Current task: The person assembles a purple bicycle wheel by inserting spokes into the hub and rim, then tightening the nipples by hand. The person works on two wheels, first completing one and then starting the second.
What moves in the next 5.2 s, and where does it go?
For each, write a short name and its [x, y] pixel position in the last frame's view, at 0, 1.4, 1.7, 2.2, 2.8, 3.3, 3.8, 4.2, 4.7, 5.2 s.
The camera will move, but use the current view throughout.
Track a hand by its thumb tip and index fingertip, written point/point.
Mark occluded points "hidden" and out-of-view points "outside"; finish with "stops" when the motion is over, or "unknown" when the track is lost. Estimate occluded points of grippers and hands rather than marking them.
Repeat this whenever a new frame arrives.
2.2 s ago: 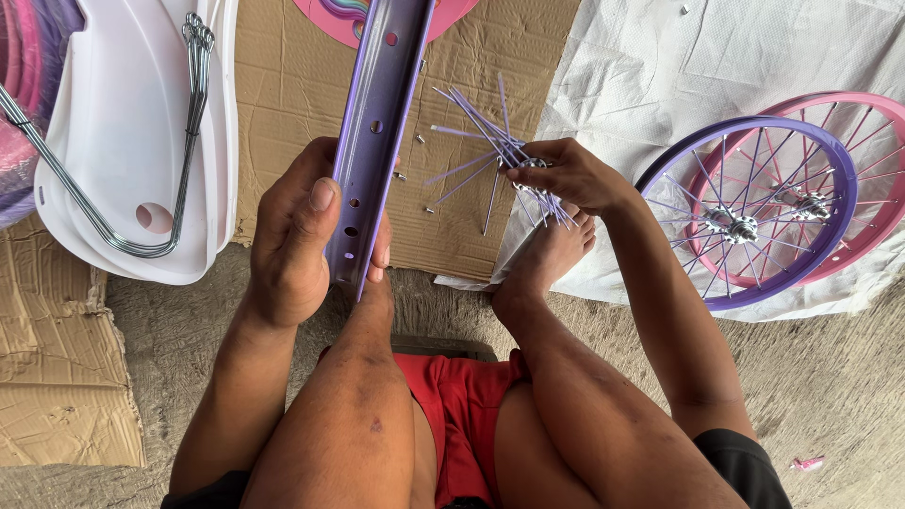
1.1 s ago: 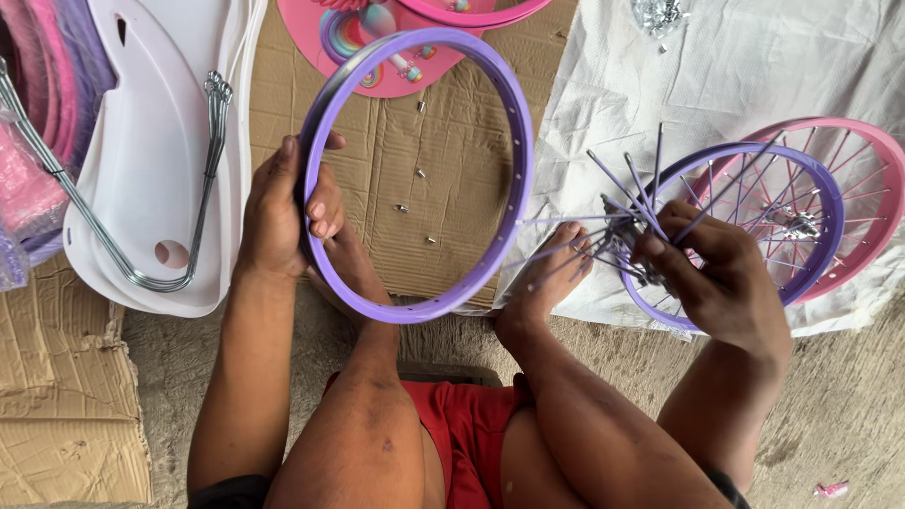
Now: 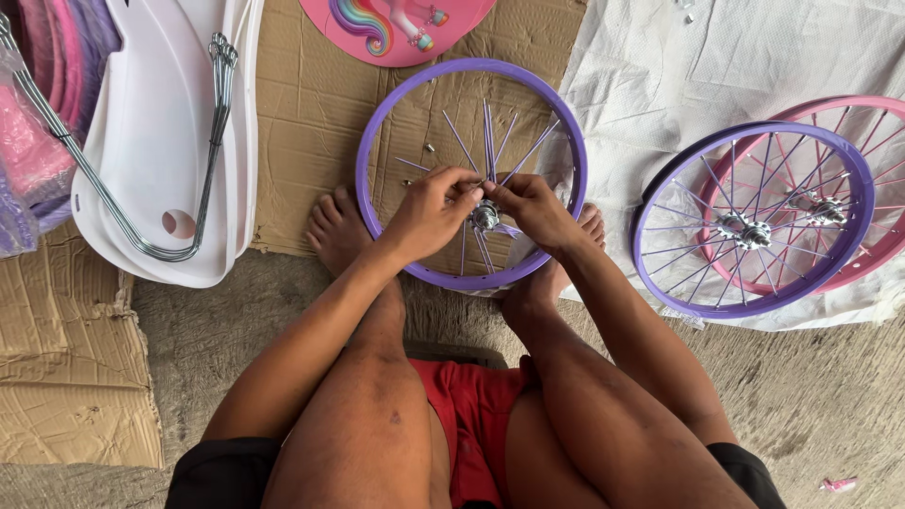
purple wheel rim: [471, 175] [471, 175] [471, 175] [461, 181] [434, 214] [425, 198] [475, 237] [464, 241] [450, 250] [458, 191]
metal hub with purple spokes: [484, 212] [480, 205] [470, 209] [456, 216] [455, 226] [458, 217] [481, 238] [468, 222] [451, 217] [441, 238]
left hand: [480, 190]/[477, 174] [489, 179]/[490, 179] [478, 179]/[485, 178] [466, 188]/[471, 190] [466, 200]/[473, 195] [465, 189]/[469, 192] [484, 212]/[490, 216] [471, 192]/[480, 197] [455, 184]/[463, 193] [438, 209]/[446, 213]
right hand: [489, 185]/[482, 200] [499, 181]/[495, 182] [525, 161]/[533, 154] [536, 123]/[555, 129] [538, 168]/[549, 164] [534, 155]/[538, 149] [558, 184]/[564, 177] [553, 180]/[554, 181] [528, 186]/[539, 193] [574, 103]/[574, 112]

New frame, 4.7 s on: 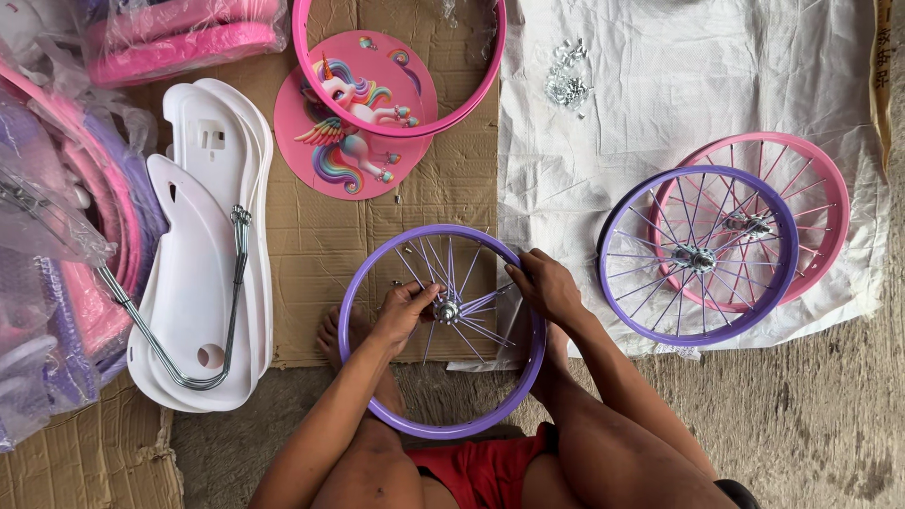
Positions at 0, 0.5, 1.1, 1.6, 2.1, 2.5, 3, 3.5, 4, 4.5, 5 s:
purple wheel rim: [443, 331] [435, 278] stops
metal hub with purple spokes: [447, 308] [441, 329] [451, 334] [453, 334] [449, 335] [446, 336] [463, 347] [500, 365] [479, 337] [471, 333] [456, 333]
handful of silver spoke nipples: hidden hidden [571, 81] [574, 97] [625, 86] hidden hidden hidden hidden [421, 235] [430, 231]
left hand: [443, 279]/[452, 285] [433, 303]/[442, 306] [445, 309]/[454, 310] [449, 306]/[457, 308] [448, 308]/[454, 312] [447, 307]/[453, 309] [459, 321]/[468, 327] [503, 348]/[502, 344] [481, 312]/[486, 314] [470, 300]/[478, 301] [450, 303]/[460, 304]
right hand: [507, 266]/[519, 270] [523, 191]/[528, 198] [554, 103]/[576, 84] [567, 105]/[571, 102] [646, 88]/[631, 77] [595, 77]/[586, 90] [555, 92]/[574, 92] [617, 71]/[622, 84] [438, 232]/[449, 222] [467, 234]/[453, 226] [443, 227]/[452, 225]

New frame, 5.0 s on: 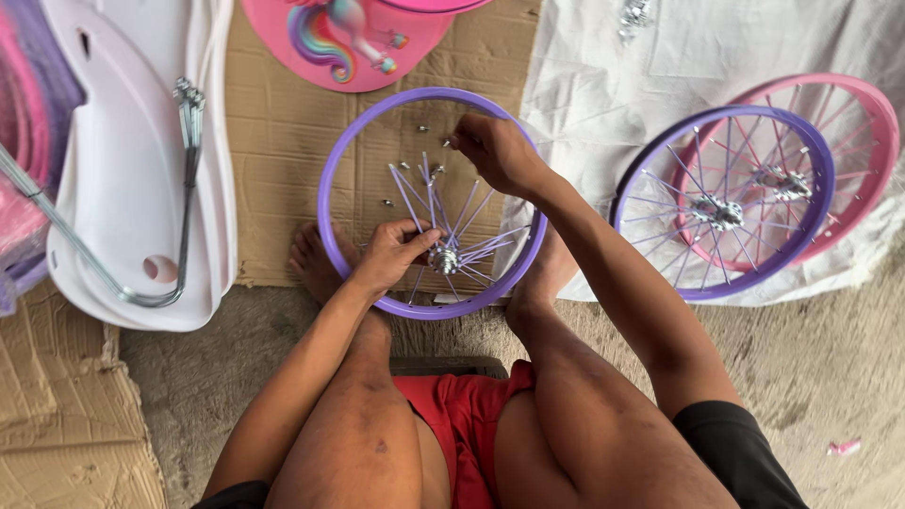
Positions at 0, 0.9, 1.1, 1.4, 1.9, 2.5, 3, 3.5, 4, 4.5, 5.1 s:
purple wheel rim: [433, 202] [451, 214] [457, 221] [455, 219] [397, 175] [421, 202] [425, 206] stops
metal hub with purple spokes: [444, 259] [453, 255] [461, 248] [459, 244] [457, 240] [463, 242] [462, 241] [463, 241] [465, 238] [464, 229] [462, 231]
left hand: [442, 227]/[452, 228] [459, 214]/[467, 214] [472, 207]/[479, 207] [470, 206]/[477, 206] [477, 193]/[484, 185] [483, 194]/[489, 186] [483, 192]/[488, 182] [484, 194]/[490, 184] [486, 190]/[491, 181] [482, 173]/[490, 161] [479, 180]/[486, 167]
right hand: [444, 138]/[455, 136] [477, 128]/[497, 123] [504, 146]/[531, 145] [498, 138]/[528, 137] [488, 143]/[491, 120] [508, 150]/[497, 120] [510, 150]/[499, 120] [510, 150]/[497, 119] [514, 154]/[500, 123] [522, 156]/[509, 126] [521, 153]/[508, 124]

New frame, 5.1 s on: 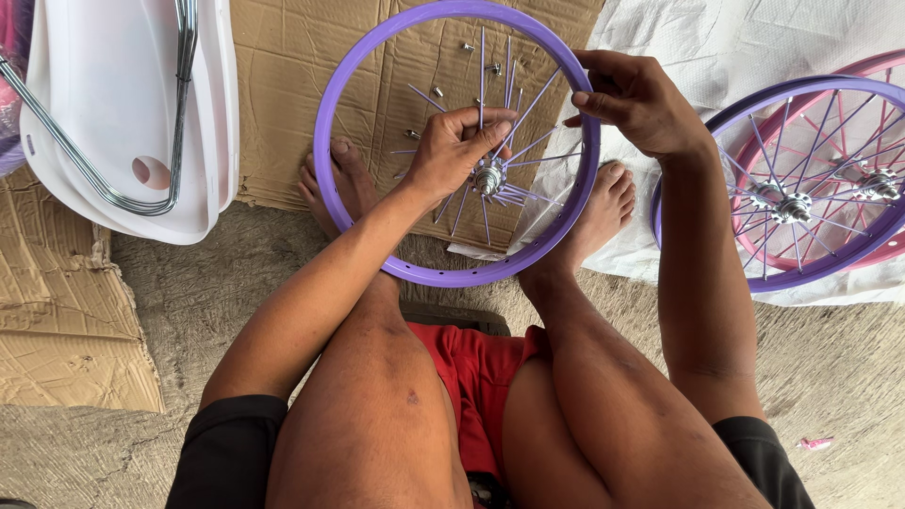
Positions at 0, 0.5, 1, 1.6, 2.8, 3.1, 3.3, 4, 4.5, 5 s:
purple wheel rim: [457, 143] [488, 120] [476, 136] [469, 143] stops
left hand: [516, 121]/[526, 107] [508, 133]/[515, 117] [488, 119]/[495, 104] [496, 115]/[501, 101] [484, 108]/[490, 95] [488, 115]/[499, 101] [486, 113]/[495, 99] [483, 110]/[495, 99] [476, 95]/[497, 103] [464, 94]/[486, 108]
right hand: [570, 97]/[561, 58] [614, 100]/[600, 66] [595, 191]/[597, 153] [587, 210]/[587, 177] stops

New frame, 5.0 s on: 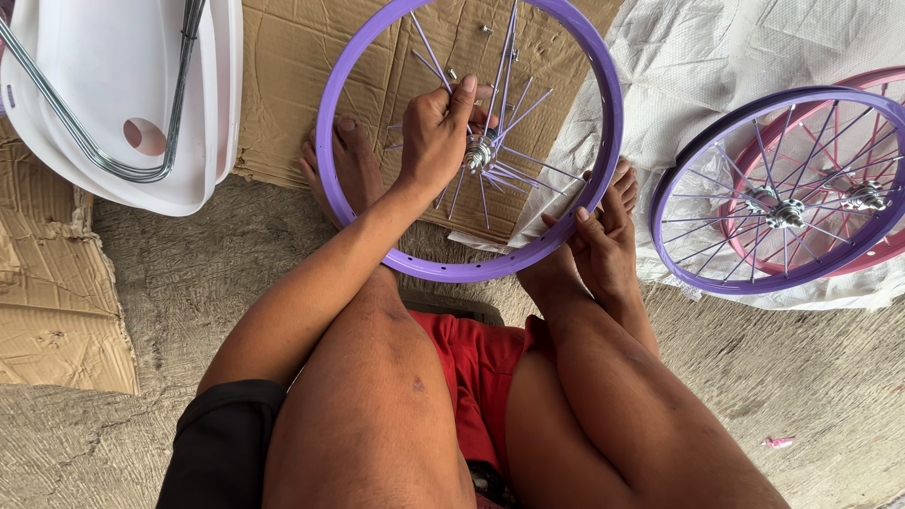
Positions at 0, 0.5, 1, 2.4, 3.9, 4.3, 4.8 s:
purple wheel rim: [470, 131] [472, 136] [486, 146] [484, 171] [488, 175] stops
metal hub with purple spokes: [479, 151] [470, 149] [474, 122] [496, 160] [499, 171] stops
left hand: [471, 80]/[491, 97] [463, 69]/[490, 90] [503, 77]/[519, 59] [536, 81]/[571, 86] [545, 96]/[583, 103] stops
right hand: [581, 210]/[583, 177] [581, 215]/[588, 177] [578, 239]/[581, 208] [745, 79]/[730, 76] [678, 122]/[684, 106] [681, 123]/[686, 106] [673, 132]/[682, 114]

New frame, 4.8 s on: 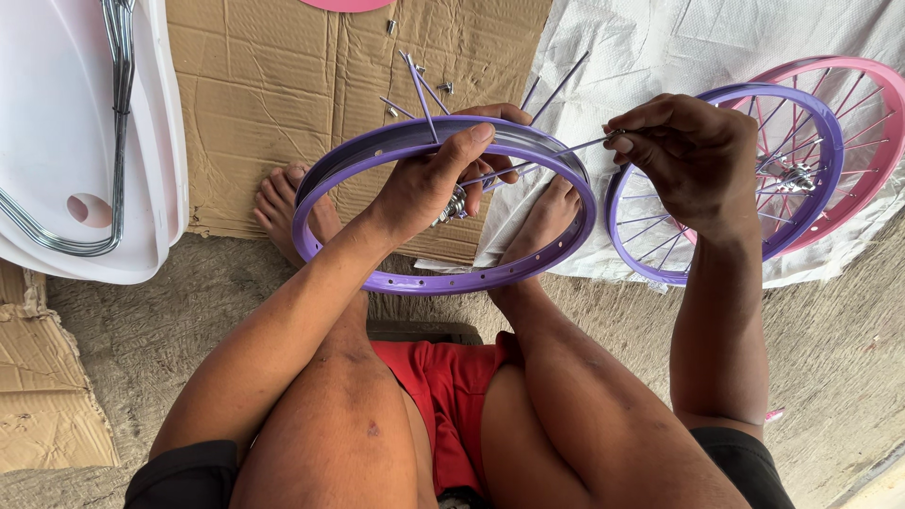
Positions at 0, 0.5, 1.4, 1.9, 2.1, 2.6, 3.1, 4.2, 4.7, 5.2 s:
metal hub with purple spokes: [452, 201] [452, 204] [451, 205] [451, 207] [448, 208] [439, 213] [427, 207] [428, 213] [421, 213] [456, 227]
single silver spoke nipple: [615, 134] [618, 136] [616, 140] hidden hidden hidden [615, 119] [604, 130] [600, 136] [628, 170]
left hand: [483, 129]/[523, 129] [485, 129]/[526, 126] [483, 133]/[525, 130] [482, 130]/[523, 128] [477, 133]/[521, 128] [466, 135]/[514, 120] [446, 124]/[504, 111] [457, 130]/[497, 153] [444, 133]/[485, 163] [498, 157]/[541, 148]
right hand: [612, 141]/[617, 124] [617, 133]/[626, 141] [610, 124]/[619, 140] [616, 138]/[626, 153] [610, 137]/[618, 137] [602, 130]/[621, 139] [620, 122]/[616, 105] [502, 123]/[487, 103] [464, 140]/[455, 127] [679, 7]/[649, 3]

